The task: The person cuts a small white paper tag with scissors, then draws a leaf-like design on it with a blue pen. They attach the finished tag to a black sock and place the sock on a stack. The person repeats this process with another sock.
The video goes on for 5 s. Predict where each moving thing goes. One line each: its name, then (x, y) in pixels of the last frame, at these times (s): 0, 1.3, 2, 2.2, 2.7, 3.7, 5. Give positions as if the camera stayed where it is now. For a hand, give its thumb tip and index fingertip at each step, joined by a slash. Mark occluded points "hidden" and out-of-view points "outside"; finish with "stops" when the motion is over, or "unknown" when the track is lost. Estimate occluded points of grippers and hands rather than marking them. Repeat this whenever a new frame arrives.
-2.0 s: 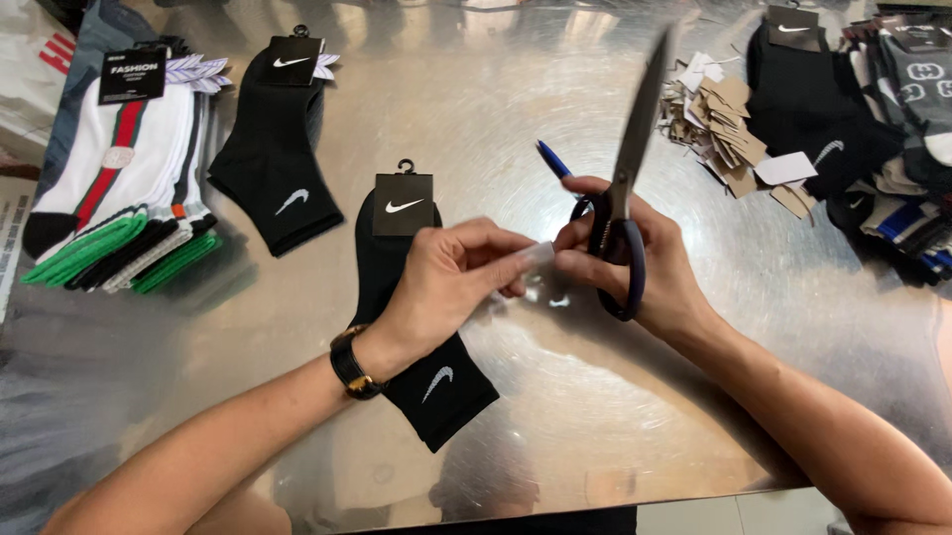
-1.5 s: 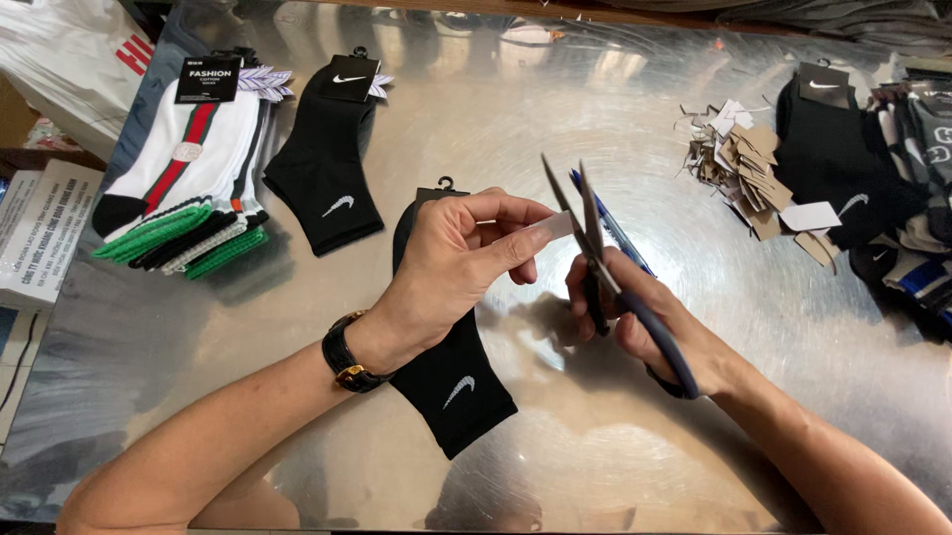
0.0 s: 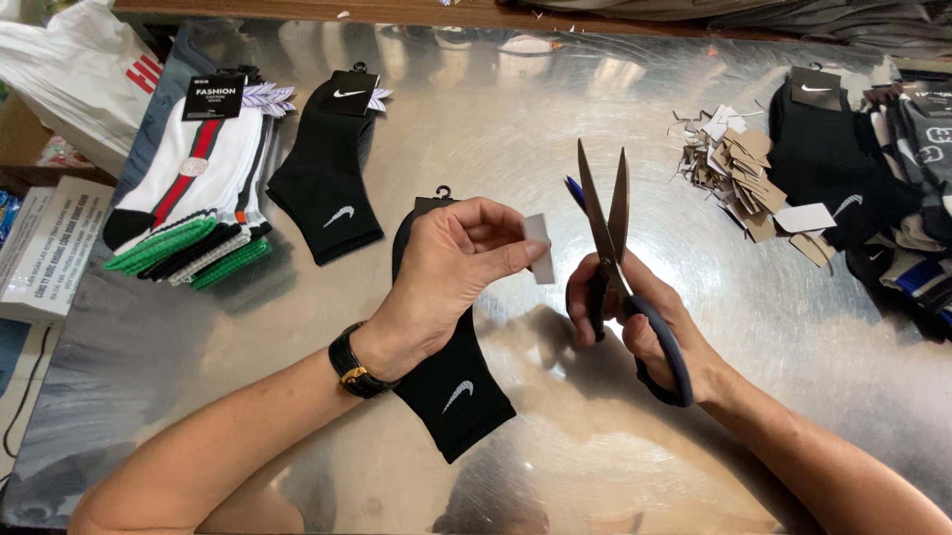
small white paper tag: (538, 248) (552, 248) (541, 243) (538, 219) (549, 214) (507, 213) (528, 204)
dark-handled scissors: (614, 270) (598, 296) (595, 295) (621, 281) (592, 280) (555, 283) (576, 276)
left hand: (533, 249)/(533, 229) (535, 261)/(521, 269) (529, 254)/(522, 252) (535, 224)/(539, 207) (542, 239)/(546, 210) (499, 232)/(504, 203) (520, 217)/(526, 194)
right hand: (642, 328)/(573, 283) (614, 353)/(564, 310) (602, 348)/(569, 316) (605, 335)/(595, 270) (570, 338)/(583, 275) (541, 352)/(549, 304) (564, 323)/(568, 313)

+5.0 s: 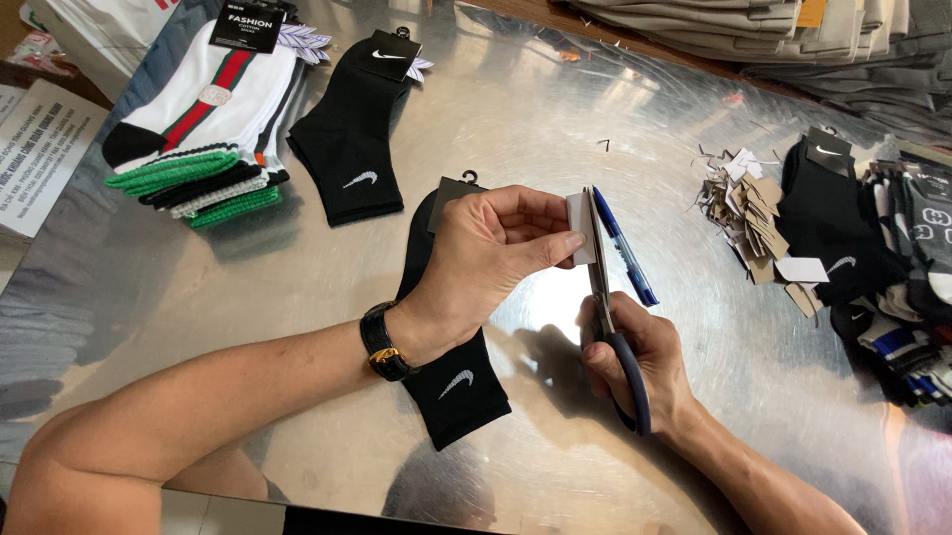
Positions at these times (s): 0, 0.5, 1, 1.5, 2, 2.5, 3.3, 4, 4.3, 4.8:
small white paper tag: (580, 227) (584, 222) (601, 254) (594, 260) (586, 262) (582, 264) (578, 259) (585, 255) (586, 243) (600, 251)
dark-handled scissors: (604, 305) (653, 281) (623, 306) (608, 313) (602, 314) (596, 316) (601, 309) (625, 302) (632, 289) (678, 277)
left hand: (571, 240)/(577, 217) (576, 228)/(588, 212) (587, 253)/(594, 245) (578, 262)/(586, 253) (574, 262)/(583, 252) (566, 266)/(577, 254) (569, 255)/(577, 246) (588, 242)/(594, 235) (587, 234)/(592, 226) (601, 245)/(606, 232)
right hand: (589, 349)/(584, 337) (665, 332)/(605, 291) (631, 357)/(580, 305) (602, 369)/(581, 337) (599, 370)/(576, 339) (596, 370)/(572, 341) (602, 357)/(577, 335) (633, 347)/(611, 333) (640, 336)/(619, 325) (697, 318)/(632, 297)

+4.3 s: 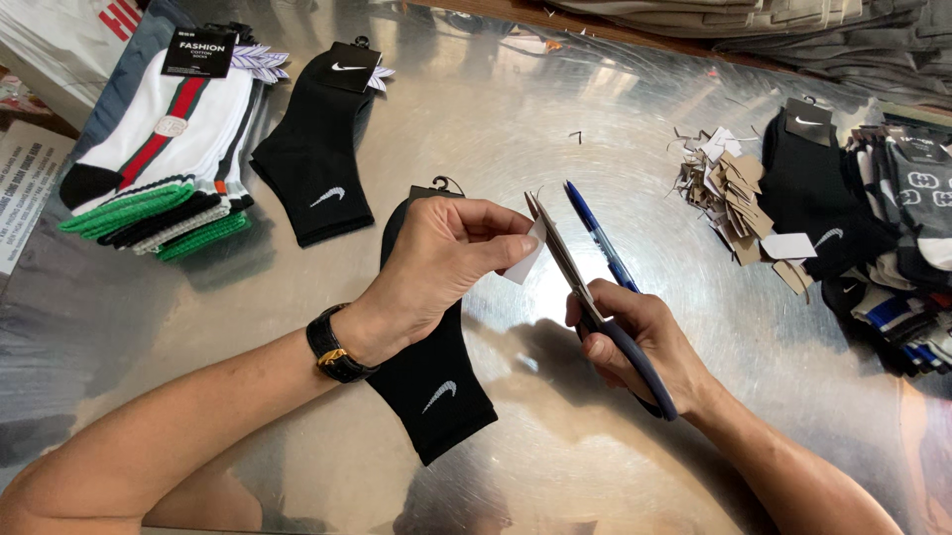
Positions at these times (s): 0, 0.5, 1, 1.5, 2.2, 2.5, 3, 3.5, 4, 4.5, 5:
small white paper tag: (527, 254) (540, 261) (616, 334) (574, 265) (566, 273) (567, 274) (577, 282) (583, 328) (559, 283) (552, 281) (547, 284)
dark-handled scissors: (583, 296) (626, 282) (699, 288) (642, 309) (620, 324) (620, 325) (665, 301) (689, 303) (602, 355) (598, 350) (593, 353)
left hand: (525, 245)/(532, 235) (539, 255)/(545, 241) (603, 368)/(615, 340) (555, 281)/(574, 259) (550, 286)/(569, 269) (552, 287)/(571, 269) (562, 291)/(584, 274) (579, 340)/(584, 332) (546, 294)/(554, 297) (542, 295)/(553, 293) (537, 297)/(546, 298)
right hand: (589, 346)/(577, 333) (640, 325)/(583, 304) (624, 330)/(641, 289) (663, 352)/(591, 320) (642, 383)/(592, 348) (639, 377)/(598, 351) (647, 362)/(614, 309) (613, 333)/(634, 301) (614, 420)/(561, 355) (605, 411)/(564, 359) (603, 416)/(559, 367)

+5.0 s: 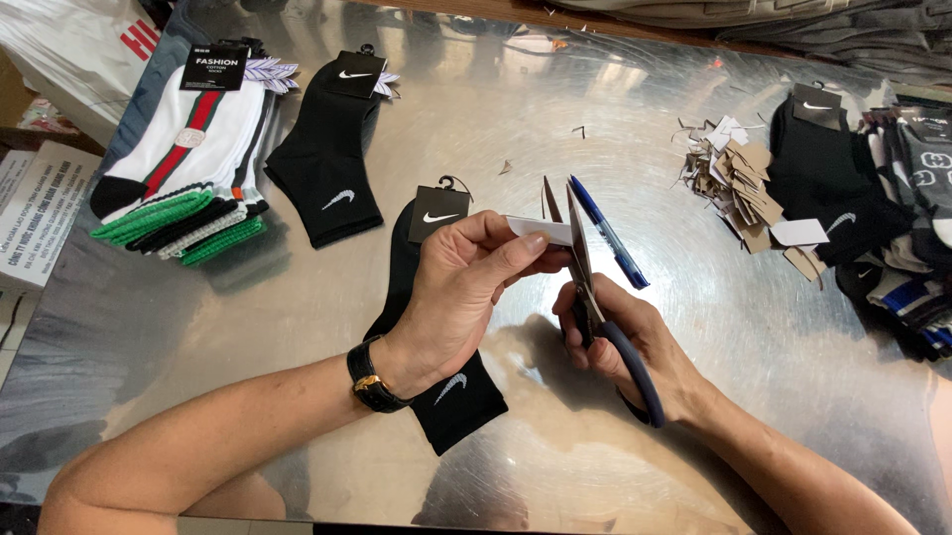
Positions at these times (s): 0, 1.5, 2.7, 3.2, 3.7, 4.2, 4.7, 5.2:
small white paper tag: (541, 230) (527, 226) (437, 294) (329, 303) (306, 312) (364, 340) (502, 406) (529, 364)
dark-handled scissors: (586, 290) (591, 282) (700, 274) (700, 260) stops
blue pen: (608, 232) (608, 232) (608, 232) (533, 196) (550, 194) (539, 218) (555, 310) (601, 271)
left hand: (533, 242)/(542, 244) (524, 237)/(526, 244) (432, 303)/(417, 302) (329, 318)/(314, 322) (303, 327)/(288, 332) (359, 369)/(369, 336) (495, 448)/(508, 419) (524, 376)/(528, 365)
right hand: (597, 345)/(559, 318) (601, 329)/(583, 321) (692, 306)/(713, 261) (501, 234)/(504, 219) (506, 211)/(517, 192) (526, 286)/(516, 269) (518, 410)/(509, 389) (628, 339)/(594, 309)

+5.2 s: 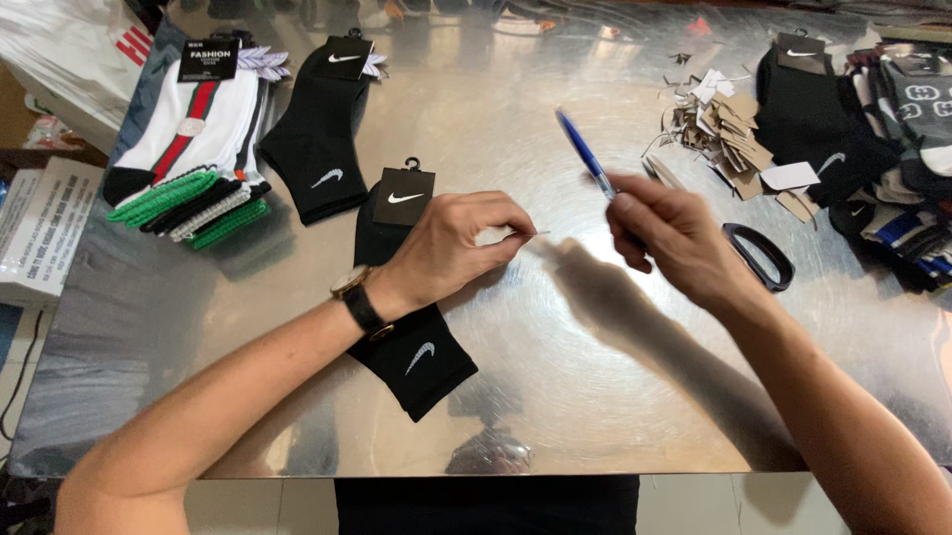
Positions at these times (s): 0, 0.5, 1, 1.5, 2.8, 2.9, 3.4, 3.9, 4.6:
small white paper tag: (533, 235) (524, 204) (494, 159) (492, 122) (495, 124) stops
blue pen: (595, 169) (661, 137) (584, 134) (568, 131) (570, 131) (572, 131) (583, 126) (582, 129) (583, 136)
left hand: (529, 245)/(531, 236) (501, 247)/(523, 216) (490, 228)/(497, 175) (485, 178)/(489, 140) (487, 174)/(492, 145) (488, 175)/(491, 144) (495, 184)/(501, 142) (496, 182)/(497, 147) (490, 183)/(490, 151)
right hand: (618, 202)/(588, 184) (673, 128)/(681, 137) (534, 141)/(536, 139) (512, 129)/(527, 123) (517, 126)/(532, 122) (519, 127)/(533, 122) (530, 128)/(541, 126) (528, 132)/(541, 130) (530, 141)/(542, 140)

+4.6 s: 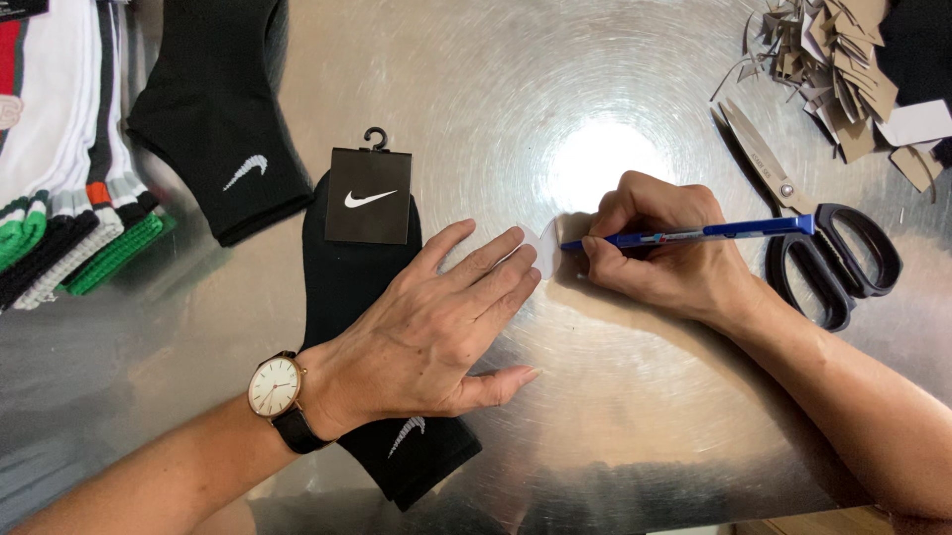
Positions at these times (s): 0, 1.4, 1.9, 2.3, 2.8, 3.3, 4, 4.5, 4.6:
small white paper tag: (543, 248) (532, 253) (527, 251) (537, 259) (548, 293) (539, 290) (532, 291) stops
blue pen: (687, 235) (658, 240) (658, 254) (689, 228) (681, 268) (669, 264) (659, 256) (661, 257) (679, 255)
left hand: (534, 379)/(524, 282) (520, 377)/(516, 284) (516, 378)/(513, 283) (523, 392)/(530, 290) (523, 410)/(531, 325) (513, 405)/(525, 324) (510, 405)/(517, 326) stops
right hand: (591, 244)/(613, 244) (566, 251)/(583, 243) (566, 267)/(585, 261) (596, 248)/(607, 244) (578, 290)/(601, 279) (568, 285)/(592, 275) (563, 265)/(584, 257) (564, 258)/(583, 252) (573, 250)/(598, 252)

